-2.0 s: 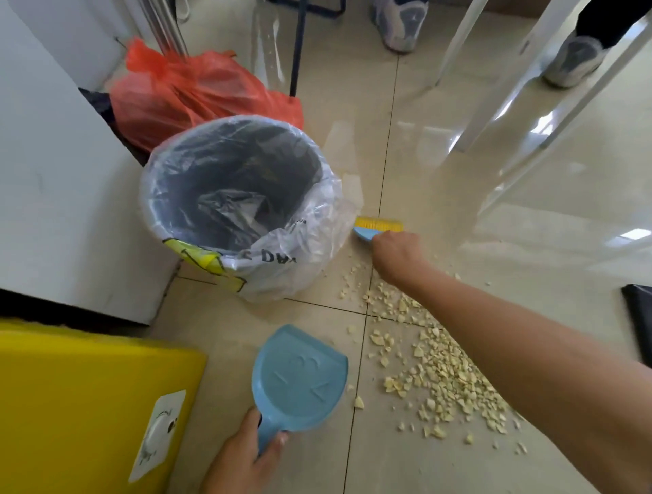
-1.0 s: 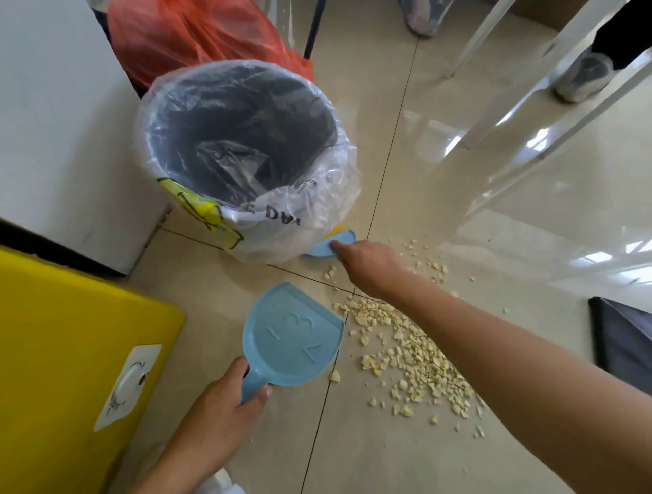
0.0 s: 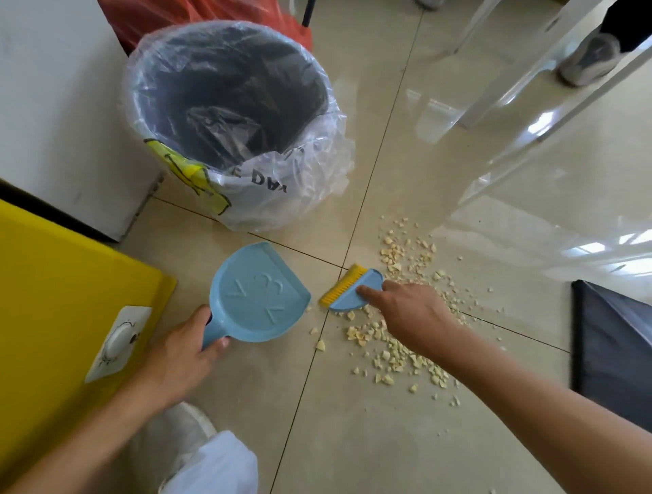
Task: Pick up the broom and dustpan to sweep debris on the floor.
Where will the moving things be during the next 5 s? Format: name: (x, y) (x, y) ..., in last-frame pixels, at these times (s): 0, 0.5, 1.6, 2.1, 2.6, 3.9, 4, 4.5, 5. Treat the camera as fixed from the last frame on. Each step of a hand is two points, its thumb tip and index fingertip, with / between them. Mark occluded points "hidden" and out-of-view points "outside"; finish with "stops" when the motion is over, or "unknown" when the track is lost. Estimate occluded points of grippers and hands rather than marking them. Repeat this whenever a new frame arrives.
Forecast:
small blue dustpan: (258, 293) (249, 280) (278, 304) hidden hidden hidden hidden hidden hidden
blue hand brush with yellow bristles: (351, 288) (287, 367) (380, 276) (392, 215) hidden hidden hidden hidden hidden
pile of pale yellow crumbs: (402, 336) (412, 317) (416, 333) (429, 327) hidden (422, 330) stops
left hand: (229, 336)/(223, 319) (223, 324)/(211, 313) (227, 353)/(239, 336) unknown
right hand: (384, 299)/(358, 280) (307, 351)/(312, 362) (403, 278)/(400, 293) (414, 223)/(406, 235) unknown

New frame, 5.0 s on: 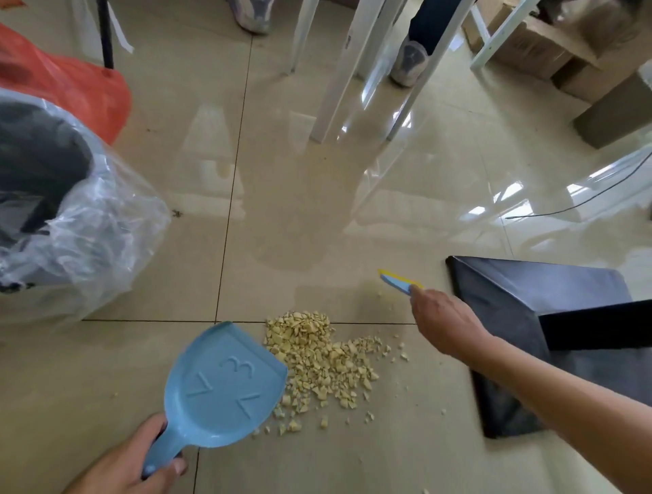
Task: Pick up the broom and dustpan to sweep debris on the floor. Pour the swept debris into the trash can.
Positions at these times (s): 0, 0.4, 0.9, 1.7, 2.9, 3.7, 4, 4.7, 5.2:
small blue dustpan: hidden (223, 396) (274, 431) (247, 425) (193, 424) (161, 415) (158, 419) (195, 430) (246, 418)
blue hand brush with yellow bristles: hidden (363, 331) (475, 435) (404, 399) (418, 411) (260, 459) (296, 394) (317, 418) (341, 380)
pile of pale yellow crumbs: (318, 362) (312, 366) (304, 381) (304, 381) (304, 381) (304, 381) (283, 357) (295, 367) (295, 367)

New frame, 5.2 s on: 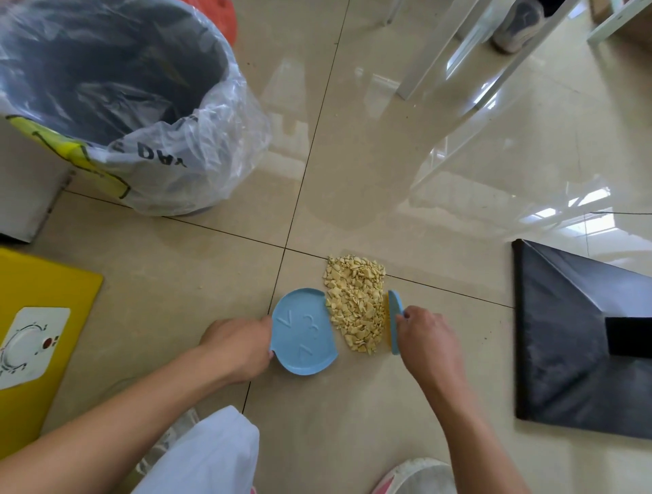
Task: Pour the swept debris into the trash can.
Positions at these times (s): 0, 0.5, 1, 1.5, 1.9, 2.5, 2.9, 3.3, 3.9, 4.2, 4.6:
small blue dustpan: (304, 331) (303, 335) (285, 344) (291, 330) (289, 329) (287, 346) (288, 350) (288, 353) (283, 361) (282, 361) (273, 361)
blue hand brush with yellow bristles: (393, 321) (320, 333) (407, 279) (337, 263) (300, 309) (398, 282) (312, 331) (350, 337) (314, 332) (284, 347) (369, 312)
pile of pale yellow crumbs: (356, 300) (299, 330) (279, 347) (286, 334) (283, 334) (282, 349) (285, 351) (283, 355) (277, 363) (272, 369) (268, 365)
left hand: (269, 340)/(271, 331) (268, 340)/(270, 337) (253, 368)/(248, 356) (266, 357)/(259, 347) (269, 355)/(259, 347) (258, 372)/(244, 356) (261, 377)/(248, 360) (255, 379)/(246, 361) (250, 383)/(243, 366) (249, 388)/(239, 372) (243, 392)/(229, 376)
right hand: (403, 314)/(405, 332) (332, 326)/(341, 350) (420, 284)/(421, 303) (352, 285)/(351, 288) (314, 335)/(316, 335) (411, 300)/(414, 308) (321, 351)/(326, 357) (362, 363)/(360, 356) (318, 352)/(316, 359) (298, 373)/(299, 378) (380, 326)/(379, 341)

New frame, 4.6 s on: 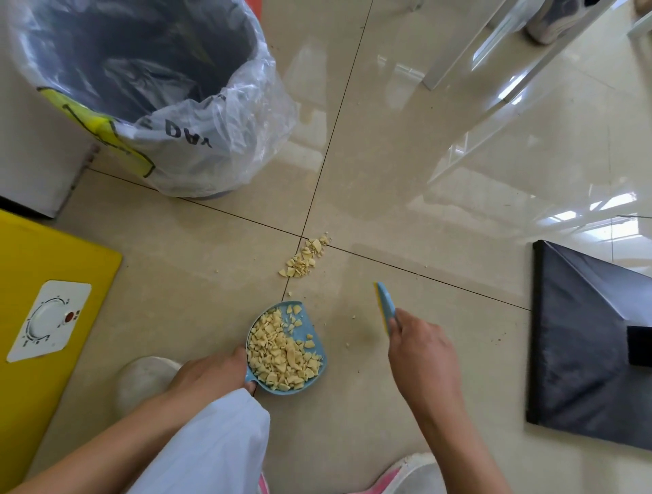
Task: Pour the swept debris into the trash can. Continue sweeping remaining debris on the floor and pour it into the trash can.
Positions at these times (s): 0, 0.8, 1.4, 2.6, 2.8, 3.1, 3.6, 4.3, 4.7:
small blue dustpan: (285, 348) (290, 313) (146, 45) outside (81, 5) (93, 7) (144, 61) (97, 40) (244, 282)
blue hand brush with yellow bristles: (385, 306) (321, 288) outside outside (199, 4) (219, 23) (248, 37) (298, 20) (371, 208)
pile of pale yellow crumbs: (280, 352) (285, 319) (176, 121) (192, 103) stops
left hand: (255, 377)/(242, 361) (258, 357)/(242, 342) (144, 124)/(122, 130) (19, 54)/outside outside (13, 55)/outside (56, 116)/(45, 49) (53, 173)/(9, 115) (212, 376)/(208, 323)
right hand: (396, 320)/(394, 335) (339, 318)/(335, 303) (255, 4)/outside (239, 1)/outside (244, 23)/(241, 6) (262, 41)/(250, 23) (289, 51)/(284, 43) (360, 64)/(338, 51) (404, 223)/(391, 233)

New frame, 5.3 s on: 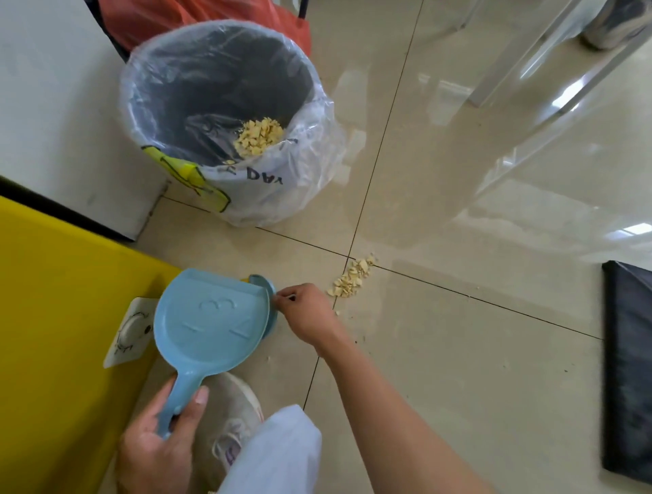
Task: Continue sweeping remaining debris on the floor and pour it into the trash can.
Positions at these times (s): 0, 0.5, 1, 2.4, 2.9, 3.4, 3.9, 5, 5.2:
small blue dustpan: (211, 323) (221, 305) (233, 302) (287, 307) (303, 323) (319, 330) (331, 340) (330, 352) (319, 357)
blue hand brush with yellow bristles: (265, 295) (377, 271) (294, 357) (390, 324) (519, 298) (407, 325) (538, 372) (373, 337) (418, 347)
left hand: (207, 394)/(202, 373) (213, 365)/(199, 352) (225, 370)/(215, 349) (268, 366)/(261, 346) (279, 381)/(273, 364) (290, 390)/(286, 359) (293, 372)/(309, 356) (285, 367)/(276, 368) (277, 371)/(268, 375)
right hand: (279, 297)/(271, 306) (404, 261)/(397, 266) (317, 334)/(314, 337) (408, 357)/(397, 334) (539, 321)/(531, 333) (408, 349)/(408, 353) (547, 386)/(544, 406) (392, 342)/(380, 348) (428, 350)/(427, 374)

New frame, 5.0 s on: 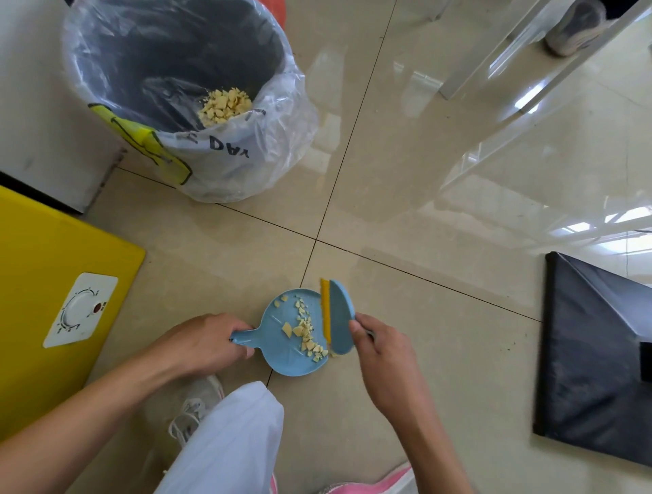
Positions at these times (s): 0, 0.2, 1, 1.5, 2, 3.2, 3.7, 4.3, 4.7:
small blue dustpan: (294, 332) (283, 338) (278, 345) (267, 323) (238, 302) (247, 328) (236, 331) (228, 332) (221, 330)
blue hand brush with yellow bristles: (337, 317) (379, 326) (341, 276) (286, 300) (265, 252) (304, 302) (249, 313) (268, 279) (237, 317)
left hand: (248, 346)/(239, 348) (240, 351)/(230, 355) (237, 368)/(221, 380) (239, 362)/(229, 379) (224, 348)/(214, 369) (206, 361)/(183, 376) (200, 369)/(187, 384) (192, 376)/(184, 391) (187, 382)/(179, 395)
right hand: (355, 321)/(343, 328) (389, 329)/(386, 352) (355, 296)/(348, 293) (302, 322)/(295, 323) (288, 282)/(279, 276) (322, 299)/(328, 326) (270, 324)/(275, 342) (285, 298)/(284, 306) (259, 320)/(262, 338)

